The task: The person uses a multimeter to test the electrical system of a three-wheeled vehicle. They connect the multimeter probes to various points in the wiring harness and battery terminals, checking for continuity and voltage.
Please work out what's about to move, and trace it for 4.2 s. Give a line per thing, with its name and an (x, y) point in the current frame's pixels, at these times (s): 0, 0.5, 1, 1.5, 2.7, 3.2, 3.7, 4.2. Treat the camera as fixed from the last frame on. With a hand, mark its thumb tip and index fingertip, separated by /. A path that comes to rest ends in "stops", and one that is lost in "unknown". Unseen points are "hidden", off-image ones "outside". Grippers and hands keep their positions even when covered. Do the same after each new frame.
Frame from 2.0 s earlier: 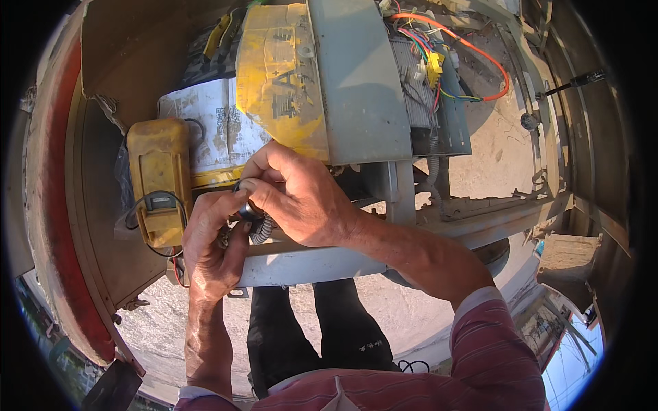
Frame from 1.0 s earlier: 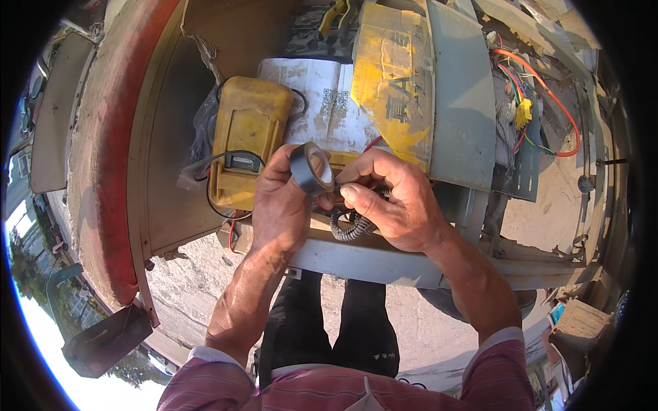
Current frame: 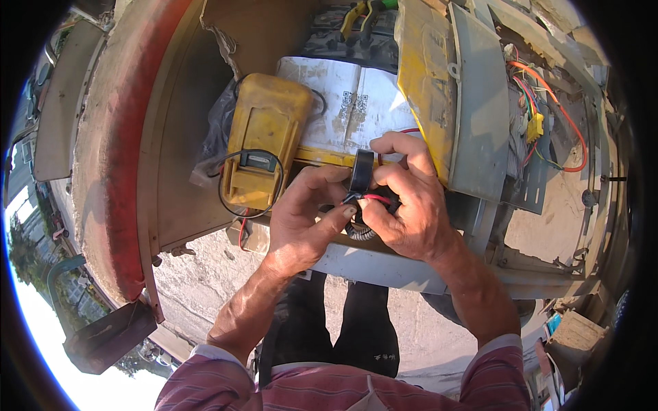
black electrical tape roll: (363, 172) (355, 210) (343, 211) (353, 181) (346, 180) (351, 193) (348, 201) (358, 208)
red and black wires in corrugated sleeve: (362, 214) (365, 216) (350, 232) (346, 223) (351, 229) (347, 216) (364, 206) (374, 201)
left hand: (351, 210)/(347, 176) (343, 195)/(347, 190) (326, 187)/(336, 176) (323, 204)/(324, 196) (335, 207)/(319, 183) (324, 208)/(316, 182) (334, 182)/(327, 169) (362, 232)/(340, 209)
right hand: (371, 198)/(380, 181) (367, 213)/(382, 195) (350, 207)/(356, 189) (358, 183)/(373, 159) (358, 198)/(357, 142) (343, 217)/(352, 165) (351, 229)/(351, 168) (362, 203)/(363, 177)

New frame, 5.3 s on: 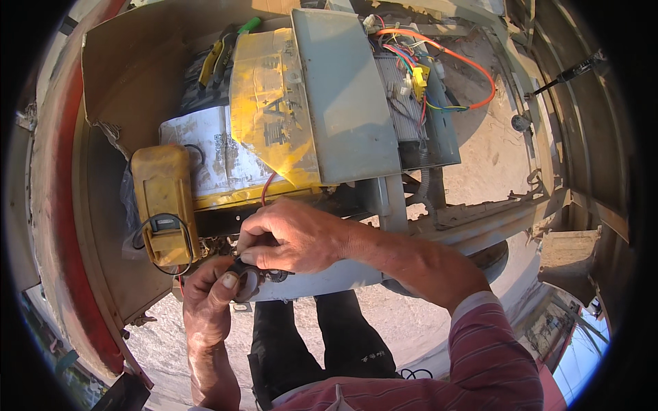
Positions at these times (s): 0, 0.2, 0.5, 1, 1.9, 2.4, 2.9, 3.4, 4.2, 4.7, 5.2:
black electrical tape roll: (245, 282) (242, 287) (240, 281) (248, 286) (262, 294) (264, 293) (255, 336) hidden hidden hidden hidden
yellow multimeter with leads: (164, 204) (164, 204) (164, 204) (164, 204) (164, 204) (164, 204) (163, 205) (157, 275) hidden hidden outside
red and black wires in corrugated sleeve: (267, 263) (266, 265) (264, 269) (255, 239) (263, 241) (265, 236) hidden hidden hidden hidden hidden
left hand: (232, 274)/(242, 266) (233, 280)/(237, 269) (233, 271)/(231, 260) (419, 370)/(426, 349) (279, 294)/(262, 272) (280, 290)/(263, 271) (271, 341)/(261, 326) (246, 351)/(246, 348) (293, 378)/(294, 372) (268, 380)/(270, 376) (212, 387)/(213, 382)
right hand: (251, 263)/(253, 255) (250, 266)/(260, 253) (247, 258)/(257, 253) (240, 229)/(252, 228) (245, 222)/(250, 229) (245, 214)/(257, 220) (172, 197)/(192, 193) (176, 251)/(155, 228) unknown

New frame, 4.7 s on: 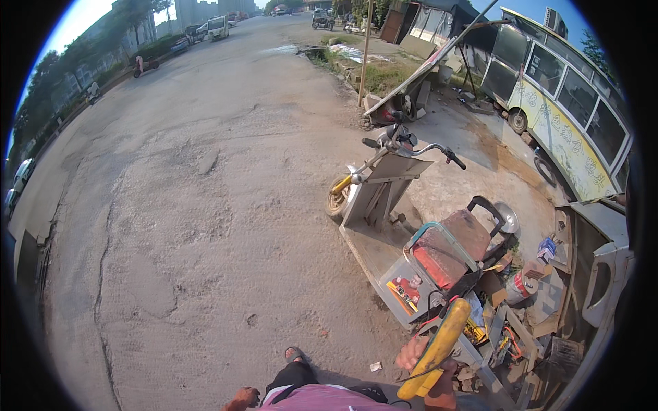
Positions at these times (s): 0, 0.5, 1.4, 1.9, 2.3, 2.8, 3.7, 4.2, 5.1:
black electrical tape roll: hidden hidden hidden (222, 155) hidden hidden hidden (453, 119) (481, 144)
yellow multimeter with leads: (436, 347) (324, 259) (279, 132) (311, 104) (333, 88) (356, 83) (425, 101) (457, 113) (495, 143)
left hand: (256, 391)/(259, 393) (224, 329)/(228, 331) (206, 277)/(209, 280) (226, 148)/(227, 152) (238, 169)/(235, 173) (288, 104)/(287, 106) (376, 117)/(375, 118) (458, 121)/(457, 122) (483, 148)/(481, 149)
right hand: (453, 362)/(422, 356) (346, 276)/(316, 266) (285, 140)/(278, 142) (310, 110)/(307, 111) (330, 94)/(330, 95) (351, 87)/(354, 89) (419, 100)/(422, 105) (451, 110)/(455, 118) (491, 138)/(493, 149)

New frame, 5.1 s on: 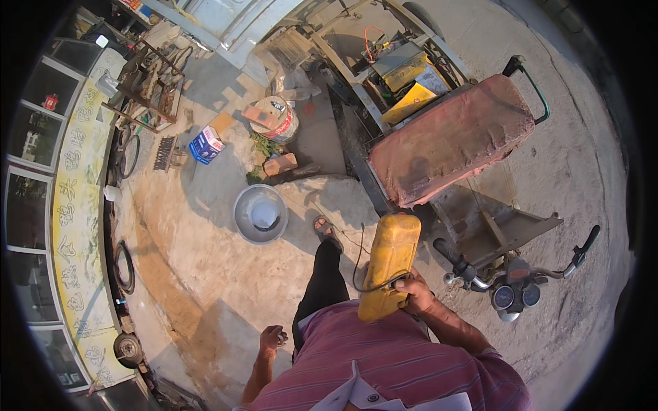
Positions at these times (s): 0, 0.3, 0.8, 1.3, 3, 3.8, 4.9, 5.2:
black electrical tape roll: (281, 337) (264, 304) hidden hidden hidden hidden hidden hidden
yellow multimeter with leads: (390, 266) (400, 227) (406, 208) (427, 165) (382, 100) (382, 43) (386, 14) (386, 19)
left hand: (281, 328)/(283, 328) (265, 294)/(268, 295) (298, 166)/(300, 169) (350, 130)/(349, 134) (373, 91)/(387, 106) (385, 43)/(388, 51) (385, 13)/(393, 16) (379, 15)/(392, 21)
right hand: (397, 284)/(380, 264) (405, 245)/(392, 229) (405, 224)/(397, 210) (423, 172)/(419, 166) (471, 99)/(479, 96) (466, 99)/(481, 102) (466, 105)/(480, 102) (466, 104)/(480, 101)

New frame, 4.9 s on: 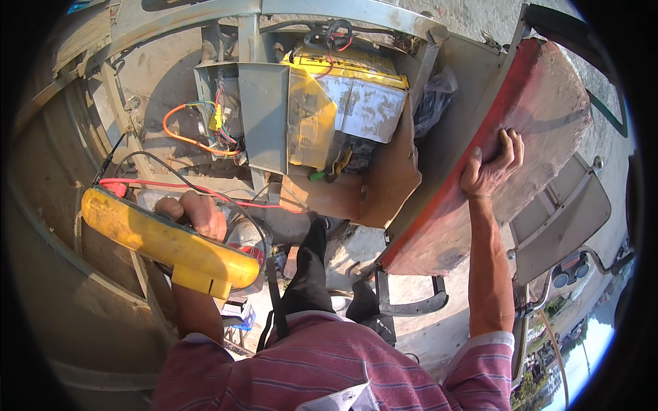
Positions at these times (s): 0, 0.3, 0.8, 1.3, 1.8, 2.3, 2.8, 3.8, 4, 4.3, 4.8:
yellow multimeter with leads: (170, 241) (188, 240) (200, 205) (256, 173) (281, 195) (300, 194) (300, 193) (300, 193) (300, 193) (300, 194) (294, 208)
left hand: (163, 229)/(175, 206) (182, 275)/(193, 207) (193, 236)/(199, 184) (252, 189)/(252, 166) (276, 208)/(281, 187) (301, 205)/(303, 195) (302, 201)/(303, 193) (300, 199)/(302, 197) (301, 201)/(302, 200) (301, 203)/(302, 201) (293, 220)/(294, 209)

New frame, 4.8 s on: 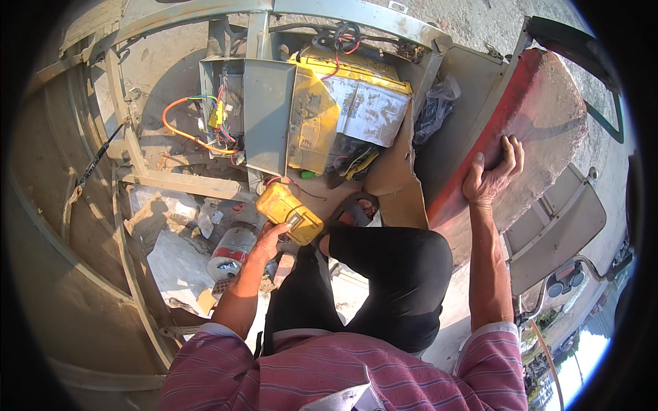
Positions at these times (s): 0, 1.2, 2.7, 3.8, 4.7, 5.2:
yellow multimeter with leads: (289, 213) (253, 267) (300, 287) (295, 285) (295, 287) (294, 297)
yellow cardboard flap: (313, 118) (313, 118) (260, 116) (272, 135) stops
white cardboard flap with QR code: (370, 111) (370, 111) (370, 111) (367, 50) (367, 50) (365, 58)
grey metal cover plate: (268, 116) (268, 116) (221, 118) (216, 105) stops
left hand: (288, 225)/(289, 214) (262, 295)/(268, 251) (278, 136)/(266, 122) (332, 60)/(329, 39) (338, 71)/(349, 40) (334, 67)/(341, 49)
right hand: (480, 155)/(505, 139) (277, 289)/(259, 250) (322, 294)/(321, 279) (320, 291)/(316, 276) (324, 290)/(318, 277) (321, 296)/(317, 287)

